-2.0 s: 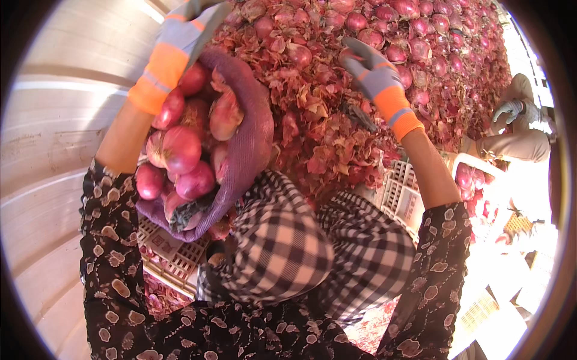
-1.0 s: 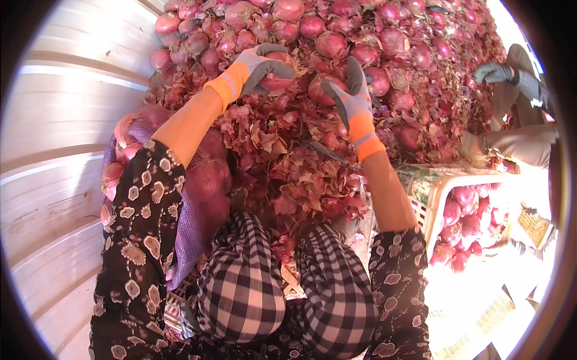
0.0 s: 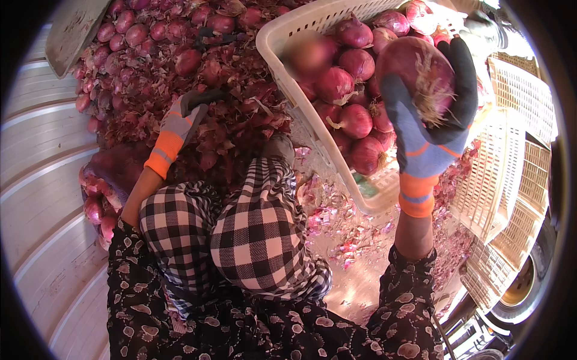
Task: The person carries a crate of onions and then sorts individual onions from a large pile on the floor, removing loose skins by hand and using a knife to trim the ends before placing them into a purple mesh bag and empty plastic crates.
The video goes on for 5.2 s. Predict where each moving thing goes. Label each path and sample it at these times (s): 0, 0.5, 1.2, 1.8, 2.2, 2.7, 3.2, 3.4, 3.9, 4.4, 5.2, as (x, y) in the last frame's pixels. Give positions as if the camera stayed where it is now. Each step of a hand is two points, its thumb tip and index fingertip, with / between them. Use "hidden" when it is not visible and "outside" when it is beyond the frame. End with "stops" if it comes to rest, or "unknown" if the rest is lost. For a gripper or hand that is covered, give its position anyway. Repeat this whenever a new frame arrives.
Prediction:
red onion with root tuft: (415, 76) (304, 46) (335, 70) (344, 71) (338, 107) (341, 108) (318, 84) stops
red onion: (251, 18) (251, 18) (251, 18) (251, 18) (273, 18) (248, 28) (237, 66) (278, 100) (373, 120) (375, 120) hidden
red onion: (221, 22) (221, 22) (221, 22) (221, 22) (221, 22) (221, 22) (221, 22) (221, 22) (221, 22) (228, 32) (357, 70)
red onion: (188, 61) (188, 61) (202, 47) (148, 66) stops
left hand: (202, 112)/(202, 101) (189, 121)/(190, 111) (210, 54)/(189, 40) (181, 56)/(169, 48) (259, 28)/(264, 7) (224, 14)/(236, 11) (219, 50)/(217, 30) (221, 58)/(230, 58) (210, 47)/(203, 42) (224, 18)/(227, 22) (210, 61)/(216, 62)
right hand: (383, 83)/(437, 40) (309, 63)/(317, 20) (328, 80)/(321, 44) (335, 72)/(340, 50) (334, 74)/(332, 66) (336, 70)/(339, 65) (198, 86)/(239, 27) (266, 108)/(295, 40) (375, 122)/(385, 89) (378, 129)/(397, 95) (337, 67)/(375, 30)

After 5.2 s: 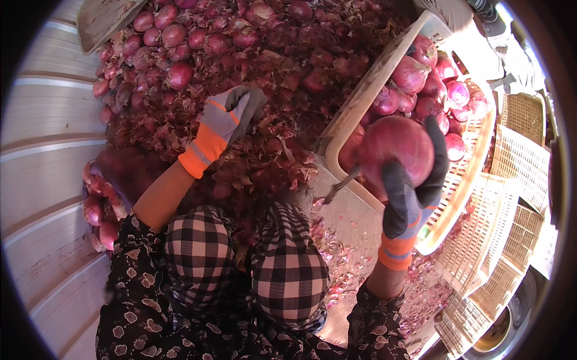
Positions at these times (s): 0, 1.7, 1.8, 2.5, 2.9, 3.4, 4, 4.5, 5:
red onion: (395, 153) (382, 175) (382, 175) (382, 175) hidden hidden hidden hidden hidden
red onion: hidden (286, 162) (310, 179) hidden hidden hidden hidden hidden hidden
dark scrap: hidden (394, 143) (394, 143) (386, 140) (294, 83) (305, 99) stops
red onion: (174, 35) (174, 35) (174, 35) (174, 35) (174, 35) (180, 35) (216, 50) (352, 194) (391, 180)
left hand: (253, 100)/(257, 100) (274, 129)/(275, 122) (272, 127)/(274, 125) (226, 116)/(233, 118) (239, 117)/(236, 111) (180, 29)/(164, 32) (202, 33)/(224, 35) (322, 148)/(325, 147) (256, 101)/(266, 106)
right hand: (388, 162)/(421, 123) (284, 168)/(317, 112) (312, 182)/(338, 124) (398, 160)/(410, 136) (305, 130)/(304, 79) (322, 142)/(313, 110) (306, 124)/(308, 83) (353, 215)/(373, 150) (424, 233)/(434, 222)

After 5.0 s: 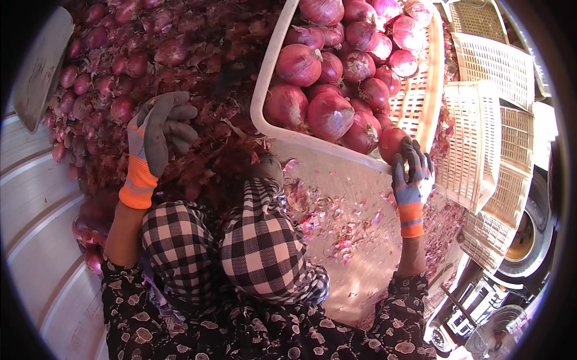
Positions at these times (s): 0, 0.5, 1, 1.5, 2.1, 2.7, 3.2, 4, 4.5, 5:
red onion: (129, 14) (129, 14) outside (161, 32) (182, 89) (146, 107) (224, 115) (372, 91) hidden hidden
left hand: (171, 97)/(186, 97) (179, 101)/(161, 78) (155, 5)/outside (139, 34)/(167, 22) (165, 62)/(179, 50) (133, 110)/(157, 59) (193, 101)/(196, 80) (173, 107)/(177, 100) (83, 63)/(72, 68) (87, 56)/(80, 61)
right hand: (401, 162)/(407, 147) (263, 118)/(257, 72) (265, 120)/(257, 80) (259, 115)/(247, 70) (175, 116)/(210, 48) (208, 108)/(204, 88) (228, 145)/(251, 70) (381, 111)/(387, 72) (271, 133)/(259, 103) (277, 132)/(261, 103)

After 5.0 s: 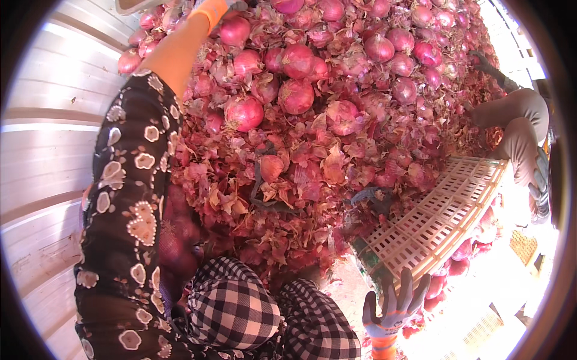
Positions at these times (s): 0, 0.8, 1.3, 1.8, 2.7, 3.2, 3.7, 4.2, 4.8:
red onion: hidden (397, 303) (430, 280) stops
red onion: (243, 112) (243, 112) (243, 112) (244, 110) (299, 175) (292, 131) stops
red onion: hidden hidden hidden hidden hidden (244, 65) (257, 69) (296, 92) (414, 340)
left hand: (250, 0)/outside (386, 299)/(392, 278) (319, 196)/(321, 190) (263, 99)/(237, 89) (295, 139)/(310, 141) (238, 68)/(231, 60) (264, 66)/(248, 60) (262, 60)/(309, 71) (405, 312)/(403, 293)
right hand: (377, 297)/(391, 279) (391, 322)/(440, 308) (434, 290)/(451, 276) (391, 307)/(402, 288) (368, 264)/(396, 241) (391, 268)/(398, 245) (394, 264)/(399, 246) (384, 264)/(403, 245) (385, 336)/(436, 336)

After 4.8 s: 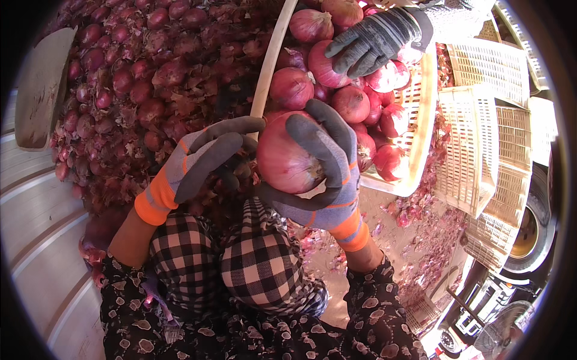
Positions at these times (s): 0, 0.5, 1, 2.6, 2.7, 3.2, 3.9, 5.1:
red onion: (293, 151) (406, 91) hidden hidden hidden hidden hidden hidden
red onion: hidden hidden hidden hidden hidden (66, 165) (172, 159) (411, 121)
left hand: (228, 130)/(249, 123) (179, 114)/(200, 113) (158, 133)/(178, 128) (65, 149)/(63, 152) (62, 166)/(57, 166) (69, 170)/(64, 168) (137, 147)/(173, 126) (327, 116)/(337, 105)
right hand: (278, 178)/(308, 118) (406, 94)/(429, 71) (350, 117)/(363, 85) (252, 140)/(236, 116) (242, 135)/(232, 117) (259, 134)/(246, 113) (198, 151)/(193, 121) (400, 129)/(425, 107)

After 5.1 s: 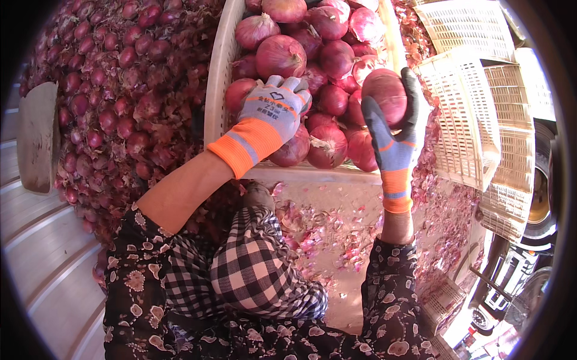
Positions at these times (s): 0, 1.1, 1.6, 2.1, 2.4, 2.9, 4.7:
red onion: (107, 114) (107, 114) (123, 110) stops
left hand: (295, 112)/(304, 98) (137, 120)/(121, 107) (110, 110)/(113, 98) (113, 118)/(115, 113) (124, 78)/(111, 70) (147, 77)/(137, 65) (131, 117)/(123, 111)
right hand: (372, 110)/(398, 78) (249, 156)/(237, 117) (253, 153)/(248, 116) (245, 152)/(233, 124) (247, 160)/(234, 136) (240, 160)/(233, 138) (228, 167)/(213, 139)

